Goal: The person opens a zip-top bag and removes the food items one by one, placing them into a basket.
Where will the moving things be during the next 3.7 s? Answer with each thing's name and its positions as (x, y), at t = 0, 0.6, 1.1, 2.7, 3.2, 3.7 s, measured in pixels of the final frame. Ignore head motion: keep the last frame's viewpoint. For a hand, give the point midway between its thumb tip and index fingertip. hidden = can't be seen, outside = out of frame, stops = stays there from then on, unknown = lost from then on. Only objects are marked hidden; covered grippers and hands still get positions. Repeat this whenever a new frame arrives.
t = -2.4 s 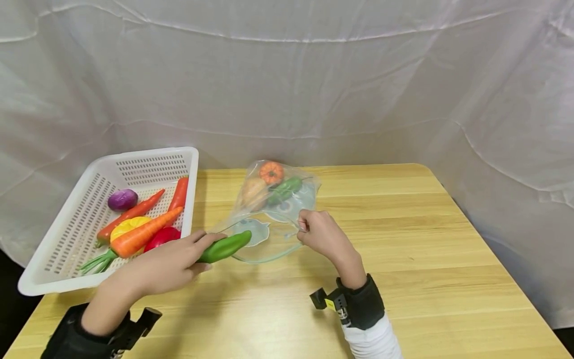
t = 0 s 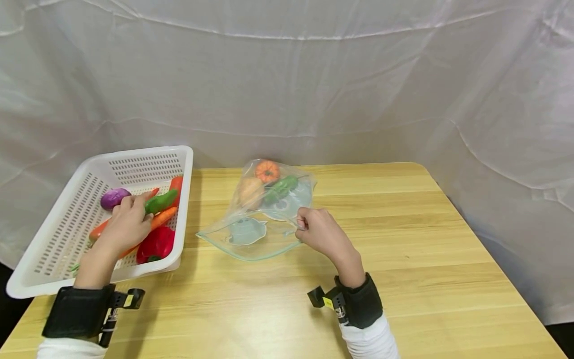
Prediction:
left hand: (149, 206) (184, 205) (241, 232) (271, 206) (269, 195) (263, 193)
right hand: (301, 230) (301, 230) (300, 230) (281, 251) (279, 256) (279, 261)

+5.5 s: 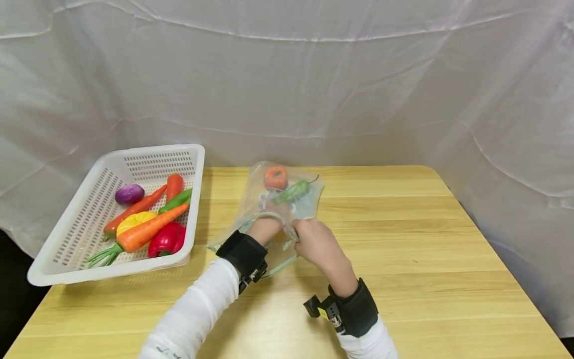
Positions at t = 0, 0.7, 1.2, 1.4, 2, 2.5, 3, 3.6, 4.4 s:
potato: hidden hidden (277, 244) (264, 249) (178, 223) (150, 213) (144, 207) (154, 191) (142, 173)
right hand: (296, 242) (307, 236) stops

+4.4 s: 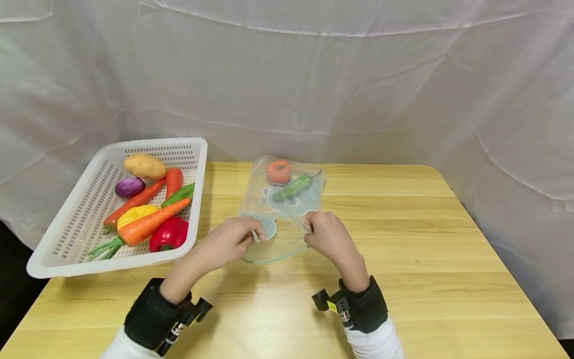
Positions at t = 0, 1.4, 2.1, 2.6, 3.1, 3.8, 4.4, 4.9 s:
small orange pumpkin: (279, 173) (279, 173) (279, 173) (283, 187) (283, 193) (283, 201) (282, 203) (285, 217)
clear zip-top bag: (276, 209) (278, 208) (272, 220) (269, 228) (269, 230) (272, 223) (275, 212) (281, 208)
right hand: (310, 234) (281, 255) (282, 267) (282, 277) (280, 279) (288, 258) (294, 243) (307, 234)

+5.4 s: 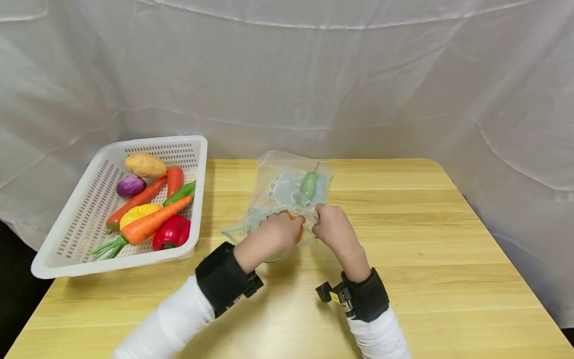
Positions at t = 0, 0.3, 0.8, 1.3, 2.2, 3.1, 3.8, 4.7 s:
small orange pumpkin: (291, 227) (285, 256) (249, 241) (174, 204) (179, 199) (179, 194) stops
left hand: (297, 231) (289, 261) (256, 249) (181, 206) (174, 199) (189, 205) (279, 238) (280, 201)
right hand: (317, 226) (319, 225) (320, 225) (321, 224) (321, 225) (320, 226) (298, 239) (283, 253)

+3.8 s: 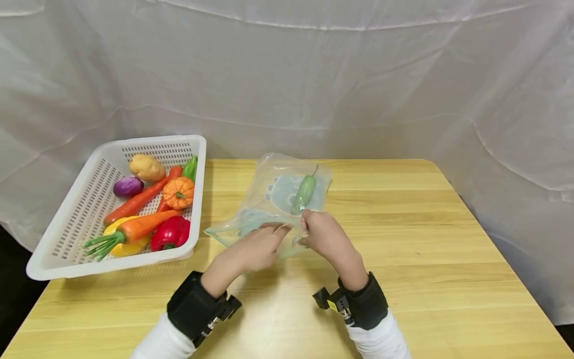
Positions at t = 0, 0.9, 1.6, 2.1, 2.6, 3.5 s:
green pepper with thin stem: (305, 192) (305, 192) (310, 200) hidden hidden (156, 223)
clear zip-top bag: (277, 205) (280, 206) (278, 217) (283, 216) (288, 205) (361, 206)
left hand: (279, 238) (280, 201) (306, 201) unknown
right hand: (299, 239) (284, 252) (293, 255) (304, 241) (330, 223) (417, 223)

